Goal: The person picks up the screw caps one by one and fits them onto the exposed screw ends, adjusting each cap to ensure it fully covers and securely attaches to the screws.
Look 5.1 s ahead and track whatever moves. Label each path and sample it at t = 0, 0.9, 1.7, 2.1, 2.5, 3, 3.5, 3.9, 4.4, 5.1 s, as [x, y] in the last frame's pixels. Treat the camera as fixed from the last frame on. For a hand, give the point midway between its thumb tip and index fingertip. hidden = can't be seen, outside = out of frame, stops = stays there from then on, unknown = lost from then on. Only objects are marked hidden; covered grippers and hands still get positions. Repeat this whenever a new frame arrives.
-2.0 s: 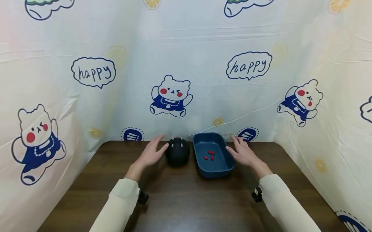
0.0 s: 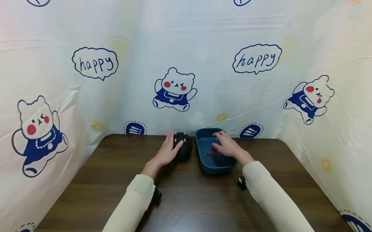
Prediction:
small red screw cap: [209, 153] [209, 153] hidden hidden hidden hidden [208, 150] [204, 148] [202, 145] [197, 142]
right hand: [207, 140] [203, 149] [202, 153] [202, 154] [202, 155] [200, 153] [201, 148] [199, 145] [196, 144] [192, 140]

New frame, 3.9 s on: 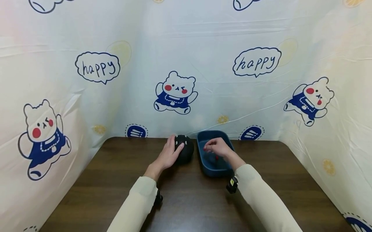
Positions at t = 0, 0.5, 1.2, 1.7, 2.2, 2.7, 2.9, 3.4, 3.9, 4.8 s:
small red screw cap: [205, 150] [203, 147] [198, 144] [195, 141] [192, 137] [188, 135] [186, 135] [182, 134] [179, 133] [177, 134]
right hand: [200, 147] [197, 146] [193, 142] [190, 138] [186, 135] [183, 135] [180, 134] [177, 133] [174, 133] [171, 133]

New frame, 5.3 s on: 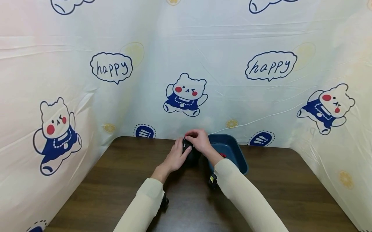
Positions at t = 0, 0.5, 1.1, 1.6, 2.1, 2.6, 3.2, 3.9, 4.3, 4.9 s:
right hand: [180, 136] [179, 136] [179, 137] [179, 136] [183, 137] [190, 140] [200, 143] [211, 149] [215, 152] [218, 155]

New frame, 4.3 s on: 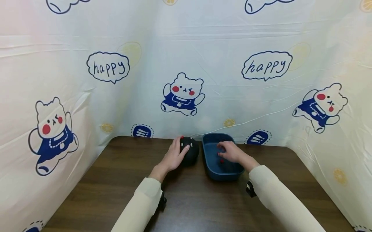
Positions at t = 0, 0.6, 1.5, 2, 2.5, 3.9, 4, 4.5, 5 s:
small red screw cap: [221, 161] [221, 161] [221, 161] [221, 161] [221, 161] [219, 160] [218, 160] [216, 157] [214, 154]
right hand: [212, 151] [215, 154] [215, 158] [216, 158] [216, 159] [213, 156] [212, 155] [211, 153] [208, 151]

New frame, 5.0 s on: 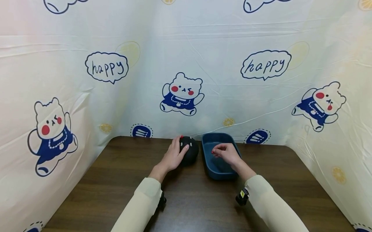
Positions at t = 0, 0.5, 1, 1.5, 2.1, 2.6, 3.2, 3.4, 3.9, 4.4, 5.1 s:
small red screw cap: [213, 153] [211, 151] [209, 149] [207, 147] [203, 144] [200, 142] [196, 139] [194, 139] [191, 139] [188, 139] [184, 140]
right hand: [208, 150] [207, 149] [205, 146] [202, 146] [197, 143] [193, 140] [189, 138] [188, 138] [185, 138] [182, 137] [178, 139]

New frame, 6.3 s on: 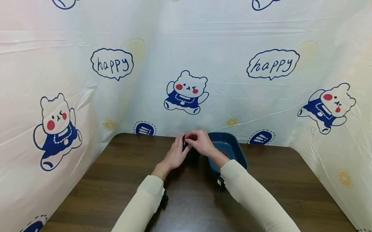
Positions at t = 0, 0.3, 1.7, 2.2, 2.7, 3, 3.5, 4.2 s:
right hand: [179, 139] [179, 139] [180, 141] [186, 143] [192, 143] [197, 144] [206, 144] [211, 145]

